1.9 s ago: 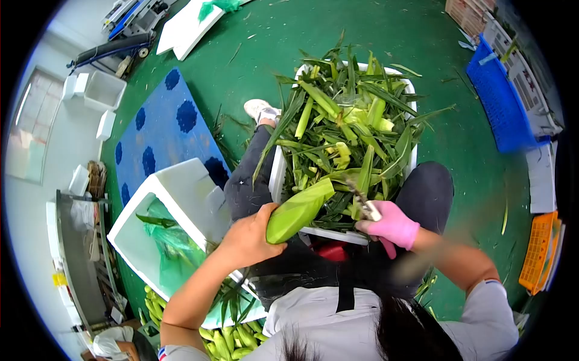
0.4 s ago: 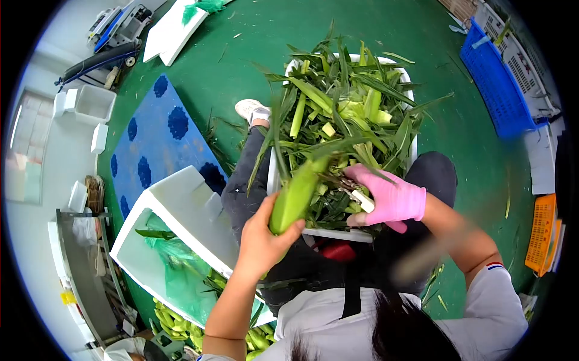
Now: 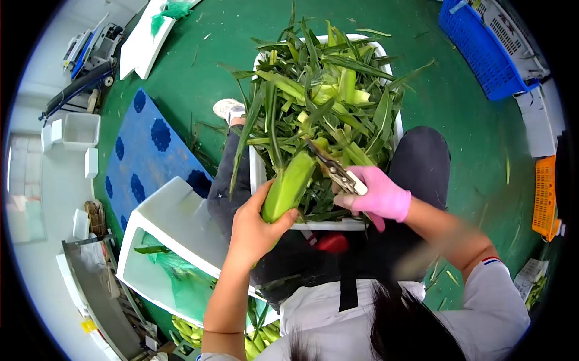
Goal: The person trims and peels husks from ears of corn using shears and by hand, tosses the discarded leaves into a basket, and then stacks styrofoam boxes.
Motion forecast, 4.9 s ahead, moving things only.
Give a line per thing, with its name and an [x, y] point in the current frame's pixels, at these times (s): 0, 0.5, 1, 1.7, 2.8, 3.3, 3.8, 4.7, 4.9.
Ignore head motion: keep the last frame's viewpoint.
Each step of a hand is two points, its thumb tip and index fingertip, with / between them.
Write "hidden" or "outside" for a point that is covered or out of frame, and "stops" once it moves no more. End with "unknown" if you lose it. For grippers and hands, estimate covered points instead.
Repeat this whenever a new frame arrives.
metal pruning shears: [340, 172] [354, 184] [352, 195] [334, 192] [392, 172] [338, 185] [246, 358] [308, 261] [285, 259]
ear of corn in green husk: [289, 187] [292, 212] [276, 219] [301, 220] [319, 233] [282, 238] [218, 278] hidden hidden
ear of corn in green husk: hidden hidden hidden hidden hidden hidden hidden [223, 266] [219, 279]
left hand: [295, 213]/[274, 184] [292, 230]/[293, 192] [252, 218]/[300, 211] [303, 238]/[301, 194] [256, 224]/[300, 223] [237, 231]/[245, 248] [241, 322]/[242, 295] [233, 267]/[223, 272] [228, 282]/[218, 281]
right hand: [338, 203]/[339, 194] [342, 221]/[345, 210] [346, 233]/[341, 228] [332, 230]/[321, 202] [379, 210]/[354, 180] [327, 208]/[311, 170] [256, 344]/[230, 342] [310, 256]/[305, 253] [283, 259]/[281, 253]

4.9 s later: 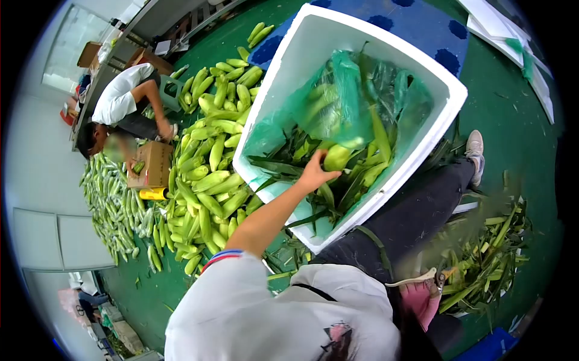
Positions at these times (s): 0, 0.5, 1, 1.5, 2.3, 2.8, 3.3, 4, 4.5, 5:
metal pruning shears: [429, 280] [471, 282] [457, 317] [464, 324] [473, 333] [467, 309] [463, 318] [483, 329] [473, 325] [490, 329]
ear of corn in green husk: [337, 158] [471, 240] [464, 273] [484, 273] [480, 262] [466, 290] [462, 295] [471, 307] [462, 305] [473, 305]
long green husk strip: hidden hidden hidden hidden [477, 304] [453, 314] stops
left hand: [339, 174]/[330, 155] [463, 272]/[460, 233] [470, 289]/[458, 275] [478, 329]/[484, 319] [493, 238]/[490, 258] [463, 304]/[470, 281] [460, 307]/[459, 292] [452, 302]/[480, 292] [470, 291]/[456, 299] [476, 263]/[477, 290]
right hand: [437, 284]/[425, 268] [448, 297]/[479, 265] [449, 319]/[448, 318] [450, 302]/[463, 291] [469, 328]/[479, 328] [455, 318]/[475, 300] [452, 328]/[457, 315] [476, 327]/[480, 317] [462, 318]/[469, 309] [484, 326]/[487, 315]

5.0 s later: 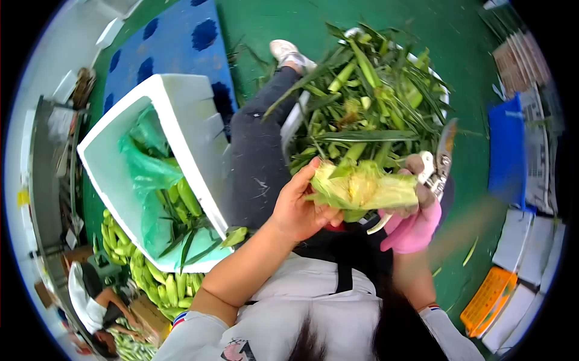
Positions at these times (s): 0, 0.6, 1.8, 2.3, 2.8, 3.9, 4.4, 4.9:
metal pruning shears: [438, 169] [300, 228] [319, 209] [404, 171] [390, 182] [395, 182] [422, 165] [390, 168]
ear of corn in green husk: [360, 188] [141, 280] hidden hidden hidden hidden hidden hidden
ear of corn in green husk: hidden hidden [173, 236] [332, 177] [354, 175] [371, 145] [341, 153] [354, 151]
left hand: [302, 156]/[337, 174] [153, 283]/[157, 285] [177, 254]/[188, 245] [320, 235]/[312, 203] [349, 210]/[338, 191] [381, 133]/[362, 121] [329, 118]/[348, 122] [354, 174]/[348, 135]
right hand: [418, 180]/[411, 162] [281, 242]/[276, 216] [312, 233]/[307, 204] [391, 207]/[410, 151] [382, 202]/[387, 176] [378, 208]/[387, 179] [418, 180]/[437, 158] [385, 185]/[383, 162]

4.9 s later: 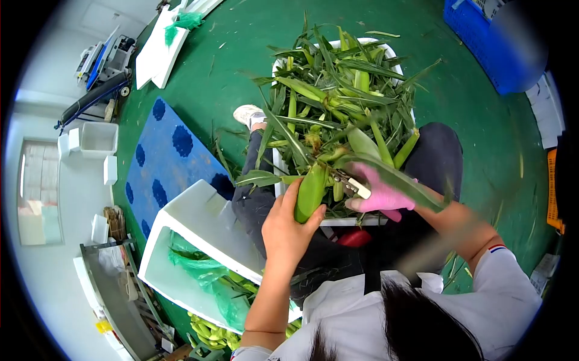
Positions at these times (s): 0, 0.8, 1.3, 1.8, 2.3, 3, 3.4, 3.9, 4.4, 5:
metal pruning shears: [350, 183] [346, 230] [320, 251] [326, 251] [286, 261] [363, 179] [367, 181] [408, 153] [380, 188] [380, 179]
ear of corn in green husk: [310, 191] [242, 324] hidden hidden hidden hidden hidden hidden hidden hidden
ear of corn in green husk: hidden hidden hidden [237, 273] [235, 275] [313, 191] [316, 195] [335, 182] [335, 181] [324, 192]
left hand: [322, 209]/[298, 183] [221, 321]/[234, 305] [230, 320]/[230, 317] [246, 275]/[246, 277] [261, 295]/[252, 286] [302, 241]/[281, 207] [318, 244]/[300, 210] [297, 188]/[311, 157] [325, 176]/[337, 172] [335, 213]/[313, 181]
right hand: [350, 203]/[344, 181] [346, 251]/[338, 241] [314, 247]/[315, 241] [320, 241]/[321, 240] [291, 289]/[272, 245] [365, 211]/[358, 162] [372, 208]/[373, 199] [403, 182]/[392, 169] [368, 222]/[363, 187] [369, 201]/[366, 182]

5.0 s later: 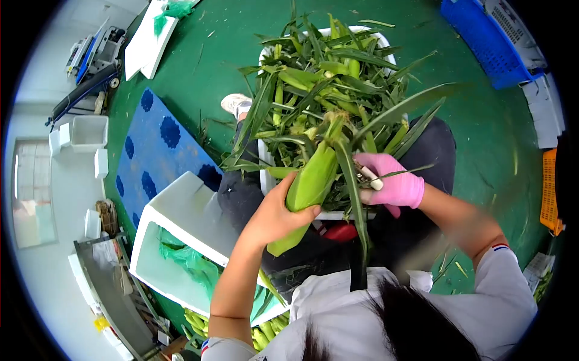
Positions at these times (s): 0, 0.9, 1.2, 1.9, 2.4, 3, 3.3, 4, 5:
metal pruning shears: [366, 175] [341, 179] [343, 177] [350, 161] [361, 160] [373, 163] [361, 192] [385, 152] [241, 322]
ear of corn in green husk: [308, 188] [298, 191] [266, 193] [307, 206] [318, 213] [329, 220] [319, 191] [313, 183] [194, 341]
left hand: [319, 211]/[297, 175] [300, 211]/[293, 179] [250, 202]/[281, 174] [304, 228]/[300, 185] [307, 232]/[311, 190] [306, 219]/[306, 186] [324, 207]/[313, 215] [273, 193]/[289, 204] [207, 338]/[216, 313]
right hand: [355, 199]/[352, 178] [338, 213]/[334, 187] [342, 210]/[340, 203] [340, 203]/[336, 188] [357, 200]/[341, 187] [356, 203]/[346, 189] [334, 209]/[337, 187] [402, 163]/[387, 151] [251, 324]/[228, 321]

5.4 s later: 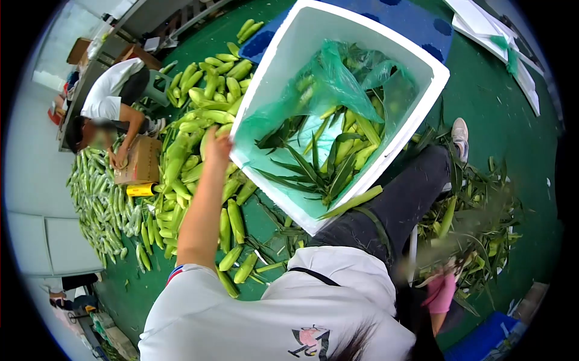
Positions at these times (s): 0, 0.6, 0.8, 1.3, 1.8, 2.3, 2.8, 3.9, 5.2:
metal pruning shears: [439, 257] [443, 261] [444, 262] [462, 267] [470, 281] [457, 273] [479, 290] [477, 281] [502, 254]
ear of corn in green husk: hidden [339, 143] [327, 131] [465, 244] [478, 258] [474, 230] [464, 227] [465, 257] [488, 228]
light green husk leaf: hidden hidden hidden hidden hidden hidden [492, 262] [494, 277] hidden
left hand: [219, 128]/[230, 130] [339, 164]/[330, 152] [333, 156]/[319, 133] [444, 254]/[467, 229] [476, 254]/[483, 243] [481, 227]/[475, 218] [476, 203]/[473, 217] [474, 262]/[459, 260] [490, 247]/[481, 234]
right hand: [449, 269]/[445, 259] [443, 265]/[432, 255] [432, 262]/[440, 244] [452, 273]/[462, 262] [456, 289]/[480, 275] [447, 275]/[457, 263] [471, 291]/[489, 289] [469, 287]/[466, 283] [486, 249]/[498, 238]

